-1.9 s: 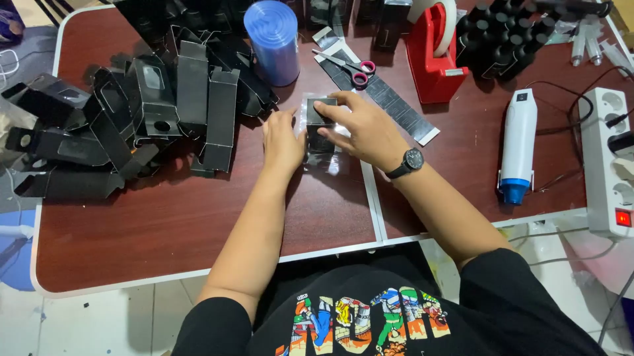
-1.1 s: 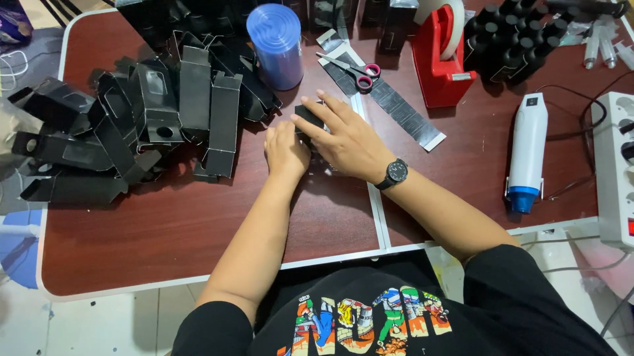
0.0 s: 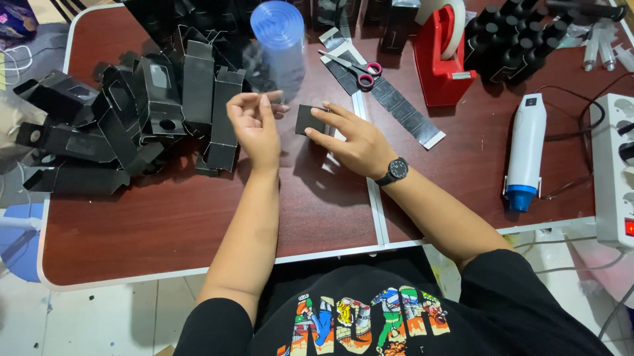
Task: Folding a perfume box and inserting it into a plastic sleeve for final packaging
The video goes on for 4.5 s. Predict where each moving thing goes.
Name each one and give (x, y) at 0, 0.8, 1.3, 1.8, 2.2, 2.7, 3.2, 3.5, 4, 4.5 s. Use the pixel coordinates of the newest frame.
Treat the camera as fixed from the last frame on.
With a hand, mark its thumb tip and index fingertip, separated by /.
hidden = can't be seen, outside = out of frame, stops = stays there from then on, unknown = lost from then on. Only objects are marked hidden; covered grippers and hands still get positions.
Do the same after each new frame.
black perfume box: (313, 126) (327, 113) stops
clear plastic sleeve: (271, 71) (247, 87) (274, 111) (265, 123) (271, 124) (273, 134) (266, 115) (271, 125) (267, 127) (276, 125)
left hand: (264, 98)/(256, 97) (271, 113)/(266, 108) (289, 118)/(287, 112) (255, 110)/(253, 106) (292, 119)/(295, 103) (316, 128)/(307, 119) (308, 120)/(299, 115) (310, 129)/(309, 117) (308, 127)/(303, 118) (313, 124)/(306, 123)
right hand: (318, 139)/(306, 131) (308, 159)/(322, 98) (315, 142)/(319, 143) (323, 129)/(324, 133) (328, 124)/(321, 130) (325, 134)/(322, 136) (323, 133)/(320, 139) (324, 134)/(320, 140) (321, 135)/(318, 140) (320, 136)/(319, 134)

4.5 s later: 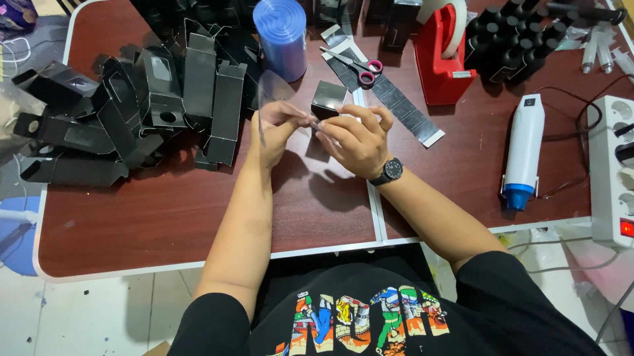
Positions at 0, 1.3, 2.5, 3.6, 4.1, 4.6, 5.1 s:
clear plastic sleeve: (277, 114) (277, 121) (272, 125) (277, 159) (267, 157) (263, 167) (297, 170)
left hand: (313, 117)/(306, 117) (313, 119)/(307, 115) (314, 138)/(314, 123) (268, 100)/(293, 114) (280, 111)/(285, 118) (275, 103)/(284, 111) (275, 106)/(284, 116)
right hand: (320, 129)/(320, 126) (327, 125)/(320, 133) (330, 126)/(324, 125) (330, 131)/(318, 126) (323, 137)/(312, 138) (311, 147)/(298, 144) (310, 152)/(302, 147)

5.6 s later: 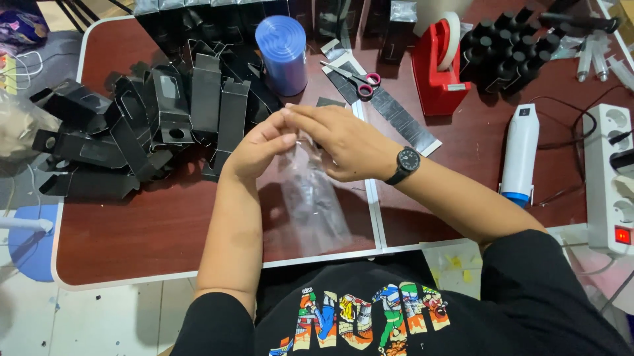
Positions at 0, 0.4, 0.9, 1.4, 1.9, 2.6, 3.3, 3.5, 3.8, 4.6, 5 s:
black perfume box: (330, 104) (330, 104) (330, 104) (330, 104) (330, 104) (330, 104) (330, 104) (330, 104) (330, 104) (330, 104) (328, 122)
clear plastic sleeve: (312, 198) (311, 191) (308, 189) (307, 186) (319, 185) (317, 198) (310, 179) (316, 176) (323, 167) (324, 183) (329, 180)
left hand: (296, 137)/(303, 131) (299, 144)/(295, 140) (297, 145)/(295, 139) (288, 140)/(284, 136) (300, 139)/(302, 135) (299, 134)/(304, 135) (290, 116)/(302, 123) (302, 120)/(310, 121) (310, 116)/(309, 118) (305, 133)/(304, 136) (299, 143)/(299, 144)
right hand: (317, 149)/(286, 113) (337, 149)/(280, 126) (312, 148)/(286, 126) (307, 144)/(309, 128) (307, 151)/(317, 142) (307, 145)/(312, 138) (319, 117)/(318, 114) (328, 114)/(327, 115) (334, 110)/(331, 111) (349, 114)/(343, 105) (344, 121)/(337, 97)

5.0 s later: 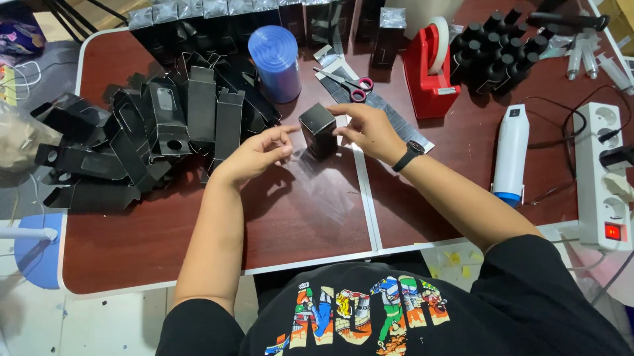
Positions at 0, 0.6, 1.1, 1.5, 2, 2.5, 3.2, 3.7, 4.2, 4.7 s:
clear plastic sleeve: (323, 186) (321, 181) (331, 188) (337, 209) (328, 217) (301, 204) (375, 191) (365, 182) (335, 168) (336, 153)
left hand: (293, 151)/(292, 151) (298, 147)/(298, 149) (297, 149)/(300, 148) (308, 149)/(312, 149) (314, 149)/(320, 151) (304, 140)/(307, 141) (341, 172)/(347, 159) (335, 161)/(335, 156) (316, 136)/(323, 133) (317, 122)/(319, 118)
right hand: (336, 127)/(328, 104) (334, 115)/(329, 105) (337, 128)/(322, 121) (316, 163)/(314, 149) (321, 147)/(319, 152) (325, 150)/(329, 149) (352, 118)/(348, 125) (351, 110)/(346, 125) (350, 121)/(349, 124) (343, 107)/(343, 109)

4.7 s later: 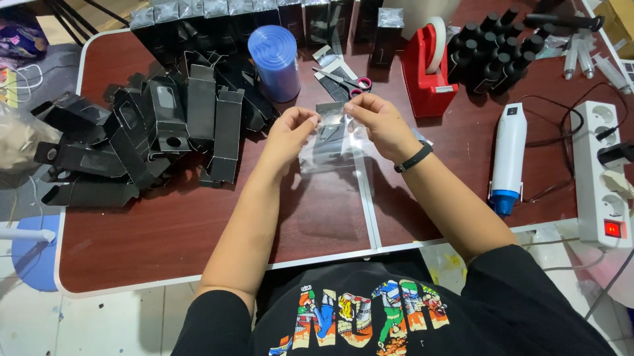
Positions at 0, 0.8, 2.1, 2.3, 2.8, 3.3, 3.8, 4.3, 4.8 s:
black perfume box: (330, 133) (330, 133) (330, 133) (330, 133) (328, 133) (301, 122) (304, 118) (307, 112) (296, 120)
clear plastic sleeve: (335, 150) (337, 141) (332, 123) (324, 107) (329, 104) (287, 89) (286, 85) (288, 73) (277, 77)
left hand: (316, 119)/(318, 116) (317, 109)/(317, 109) (315, 117)/(315, 115) (318, 122)/(317, 113) (331, 154)/(322, 120) (305, 117)/(294, 100) (305, 111)/(302, 104) (314, 117)/(306, 104) (286, 106)/(287, 96)
right hand: (341, 104)/(342, 106) (339, 97)/(340, 102) (338, 115)/(338, 106) (338, 117)/(338, 110) (341, 115)/(340, 105) (325, 157)/(317, 114) (318, 159)/(329, 97) (323, 148)/(328, 104) (311, 159)/(314, 112)

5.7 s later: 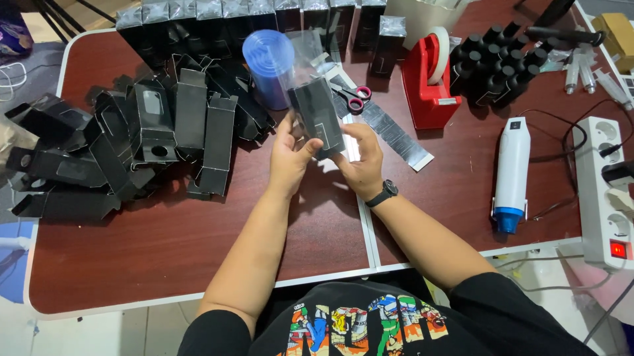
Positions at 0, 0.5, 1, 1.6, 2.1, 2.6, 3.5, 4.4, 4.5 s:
black perfume box: (318, 119) (326, 112) (323, 117) (324, 115) (293, 105) (299, 108) (329, 115) (283, 99) (288, 102)
clear plastic sleeve: (310, 91) (322, 94) (320, 101) (321, 103) (285, 92) (292, 94) (326, 105) (276, 87) (281, 90)
left hand: (323, 138)/(296, 104) (336, 152)/(311, 111) (327, 143)/(303, 105) (330, 145)/(311, 110) (301, 123)/(287, 102) (305, 129)/(285, 103) (339, 148)/(317, 112) (295, 124)/(276, 100) (299, 127)/(279, 103)
right hand: (328, 149)/(344, 125) (335, 147)/(352, 134) (334, 150)/(348, 142) (333, 149)/(351, 145) (335, 139)/(348, 140) (316, 166)/(347, 110) (333, 147)/(348, 124) (330, 153)/(348, 108) (356, 149)/(354, 97)

